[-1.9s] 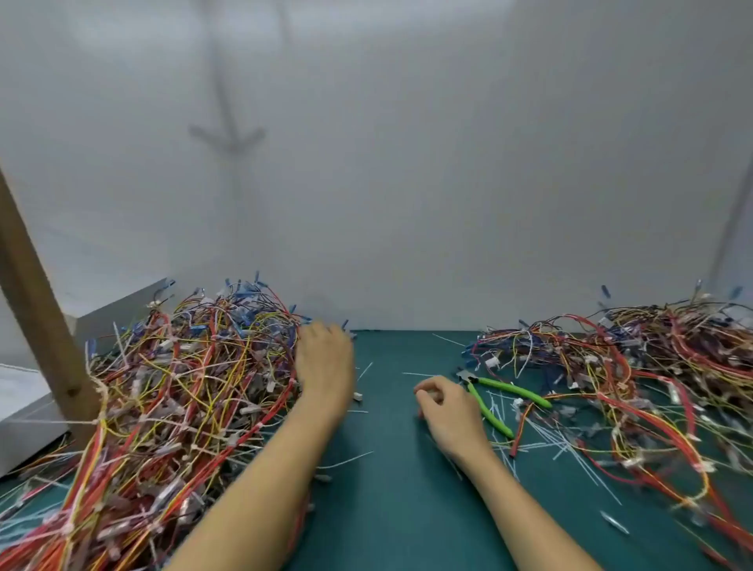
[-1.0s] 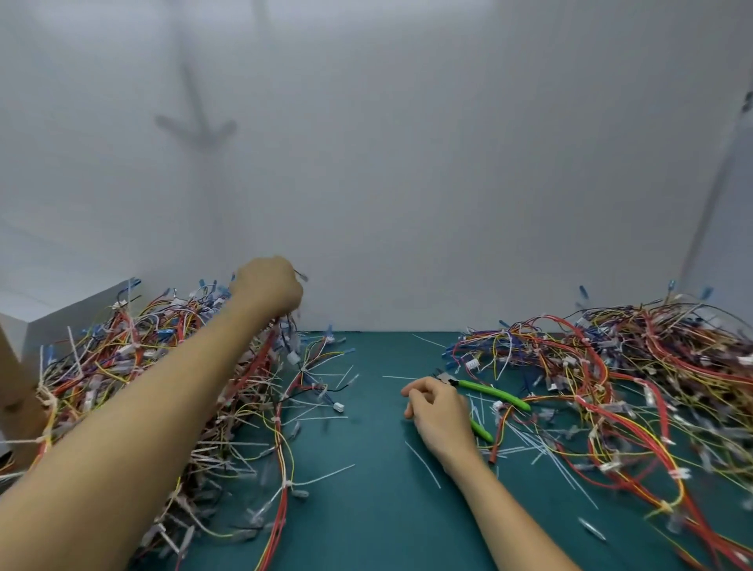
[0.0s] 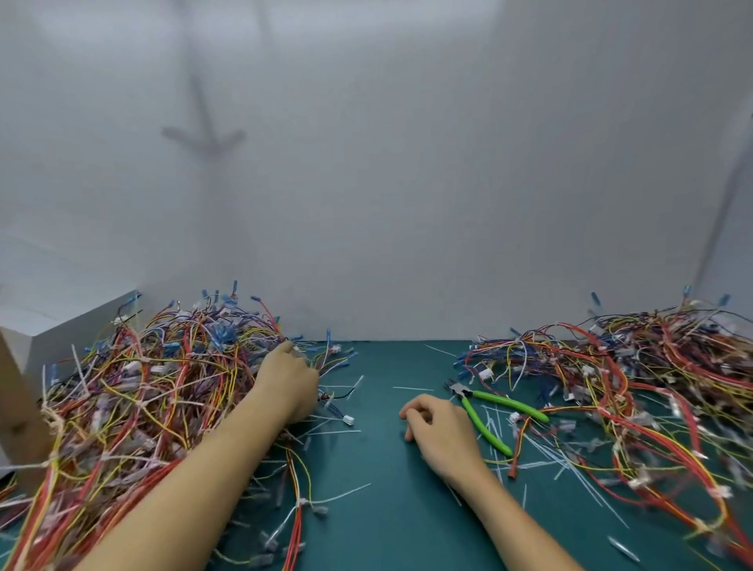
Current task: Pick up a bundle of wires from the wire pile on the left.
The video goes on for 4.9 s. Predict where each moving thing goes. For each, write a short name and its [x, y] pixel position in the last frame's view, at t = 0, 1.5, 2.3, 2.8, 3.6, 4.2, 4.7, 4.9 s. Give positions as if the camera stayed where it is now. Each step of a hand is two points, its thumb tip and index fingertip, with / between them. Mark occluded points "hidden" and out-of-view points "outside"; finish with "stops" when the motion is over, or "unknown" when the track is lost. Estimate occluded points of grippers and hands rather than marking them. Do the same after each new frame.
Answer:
multicolored wire harness with zip ties: [292, 459] [432, 349] [430, 357] [439, 337] [424, 319] [399, 310] [403, 309] [411, 306]
left hand: [309, 381]/[298, 382] [420, 276]/[418, 285] [435, 311]/[440, 301] [433, 302]/[441, 304] [435, 283]/[440, 276] [402, 255]/[393, 255] [409, 249]/[398, 249] [414, 248]/[410, 248]
right hand: [412, 413]/[400, 423] [440, 321]/[423, 314] [447, 291]/[442, 266] [444, 286]/[442, 279] [429, 286]/[419, 281] [472, 253]/[448, 262] [428, 295]/[426, 280] [435, 290]/[429, 288]

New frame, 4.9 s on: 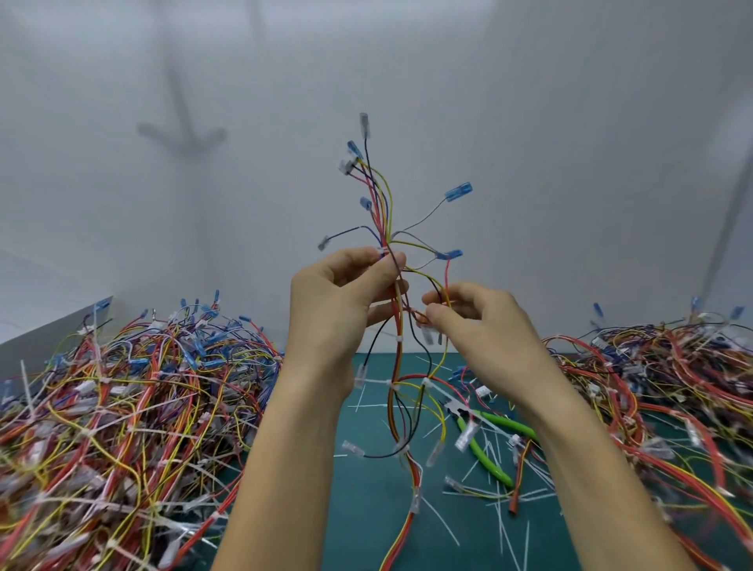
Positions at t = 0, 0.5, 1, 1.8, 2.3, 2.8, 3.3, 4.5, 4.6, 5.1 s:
multicolored wire harness with zip ties: [398, 324] [396, 322] [397, 334] [382, 330] [388, 329] [446, 322] [454, 320] [456, 296] [454, 297] [411, 293]
left hand: [403, 256]/[398, 255] [387, 252]/[400, 252] [422, 301]/[416, 295] [395, 286]/[398, 290] [407, 287]/[403, 288] [391, 293]/[436, 278] [423, 374]/[422, 358] [408, 381]/[407, 363] [398, 385]/[399, 361] [339, 314]/[350, 312]
right hand: [427, 302]/[421, 301] [434, 299]/[433, 298] [438, 290]/[441, 285] [441, 284]/[443, 277] [417, 268]/[409, 267] [455, 274]/[455, 272] [495, 261]/[490, 254] [532, 256]/[536, 259] [527, 256]/[532, 259] [483, 271]/[481, 270]

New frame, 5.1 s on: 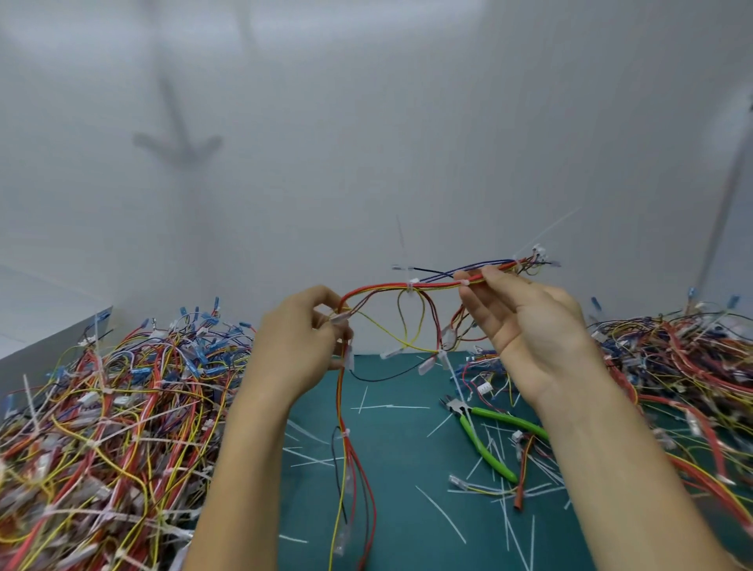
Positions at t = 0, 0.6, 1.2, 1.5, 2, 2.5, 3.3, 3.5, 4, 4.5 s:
multicolored wire harness with zip ties: [409, 294] [367, 276] [360, 295] [364, 291] [380, 299] [426, 376] [454, 357] [455, 357] [429, 339] [427, 320]
left hand: [339, 318]/[350, 315] [324, 278]/[328, 264] [327, 262]/[331, 249] [321, 259]/[326, 243] [363, 292]/[375, 286] [386, 396]/[405, 388] [328, 401]/[336, 405] [340, 392]/[337, 402] [324, 316]/[331, 331] [332, 287]/[343, 287]
right hand: [480, 270]/[478, 269] [451, 291]/[444, 292] [405, 355]/[389, 348] [415, 323]/[397, 312] [471, 289]/[438, 290] [477, 317]/[460, 291] [475, 276]/[455, 272] [481, 271]/[458, 269] [486, 270]/[465, 266] [498, 271]/[479, 264]

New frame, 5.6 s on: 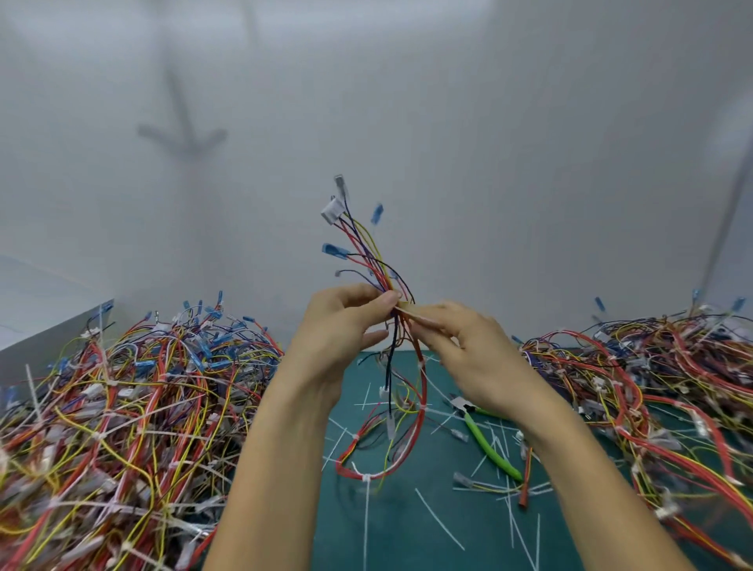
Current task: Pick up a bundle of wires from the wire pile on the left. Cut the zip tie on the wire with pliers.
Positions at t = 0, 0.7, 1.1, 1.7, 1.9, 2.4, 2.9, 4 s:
multicolored wire harness with zip ties: [398, 336] [382, 337] [385, 336] [380, 332] [381, 329] [378, 323] [383, 321] [390, 322]
green-handled cutting pliers: [485, 429] [484, 434] [474, 440] [453, 362] [454, 321] [445, 315] [435, 313] [440, 318]
left hand: [396, 296]/[402, 306] [378, 289]/[386, 300] [384, 293]/[391, 304] [375, 291]/[387, 301] [370, 291]/[385, 295] [366, 289]/[380, 281] [376, 273]/[380, 272] [385, 278]/[383, 277]
right hand: [410, 323]/[386, 302] [481, 416]/[477, 393] [458, 434]/[478, 396] [442, 330]/[430, 350] [445, 282]/[425, 306] [426, 312]/[430, 322] [409, 312]/[425, 321] [413, 308]/[426, 340]

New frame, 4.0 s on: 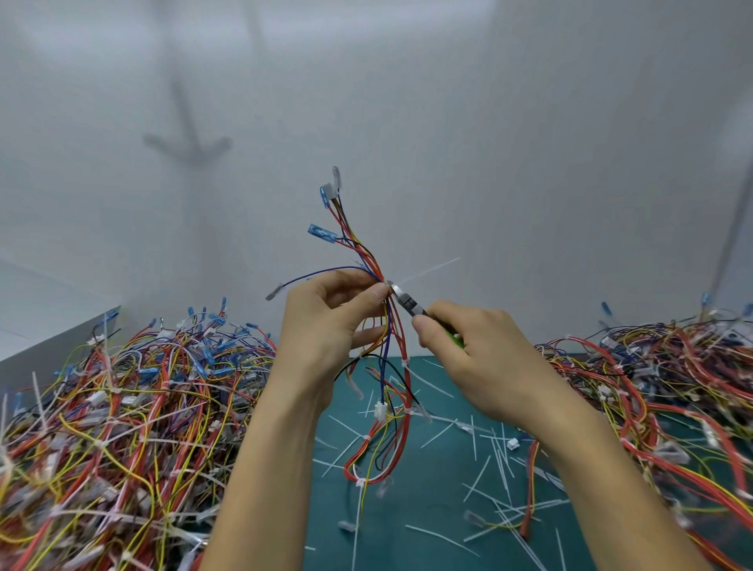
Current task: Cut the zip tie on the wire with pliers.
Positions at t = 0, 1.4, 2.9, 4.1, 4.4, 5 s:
multicolored wire harness with zip ties: [391, 330] [395, 324] [400, 322] [374, 317] stops
green-handled cutting pliers: [440, 326] [441, 333] [449, 307] [431, 383] [428, 381] [433, 377]
left hand: [385, 285]/[383, 284] [391, 274]/[392, 277] [372, 269]/[385, 261] [373, 282]/[357, 261] [373, 279]/[356, 257] [381, 280]/[366, 259]
right hand: [413, 316]/[427, 348] [419, 306]/[428, 351] [404, 323]/[423, 314] [402, 346]/[408, 396] [404, 343]/[407, 394] [402, 343]/[415, 390]

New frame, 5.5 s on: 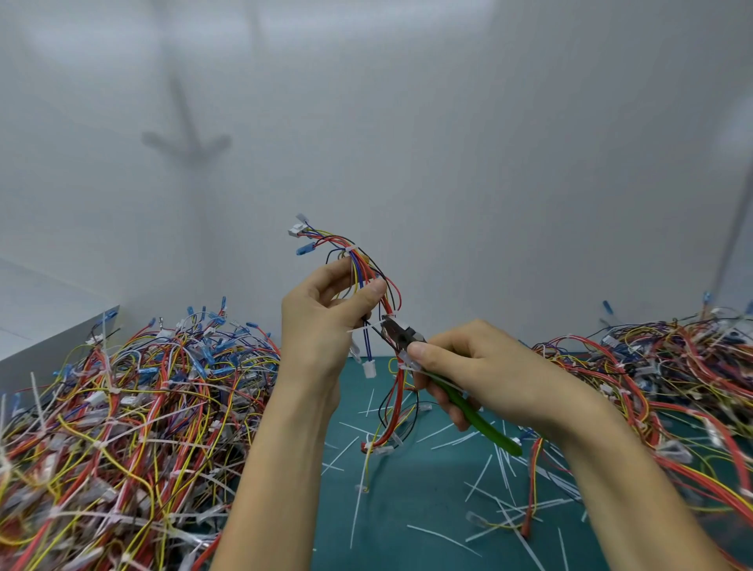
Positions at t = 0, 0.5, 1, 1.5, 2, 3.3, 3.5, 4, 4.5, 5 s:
multicolored wire harness with zip ties: [381, 318] [380, 318] [383, 318] [380, 323] [412, 324] [394, 346] stops
green-handled cutting pliers: [439, 377] [438, 377] [439, 375] [454, 329] [463, 313] [509, 310] [476, 337] [441, 348] [442, 348] [443, 360]
left hand: [383, 282]/[370, 262] [384, 280]/[369, 261] [386, 279]/[372, 262] [367, 279]/[353, 267] [392, 310]/[389, 272] [388, 315]/[387, 318] [384, 309]/[389, 310] [379, 298]/[381, 308] [380, 299]/[378, 307] [387, 302]/[386, 306]
right hand: [406, 344]/[424, 392] [406, 343]/[424, 391] [408, 340]/[433, 388] [412, 328]/[425, 342] [416, 330]/[426, 313] [470, 295]/[470, 296] [434, 309]/[441, 341] [404, 325]/[428, 367] [405, 323]/[431, 364] [406, 320]/[423, 370]

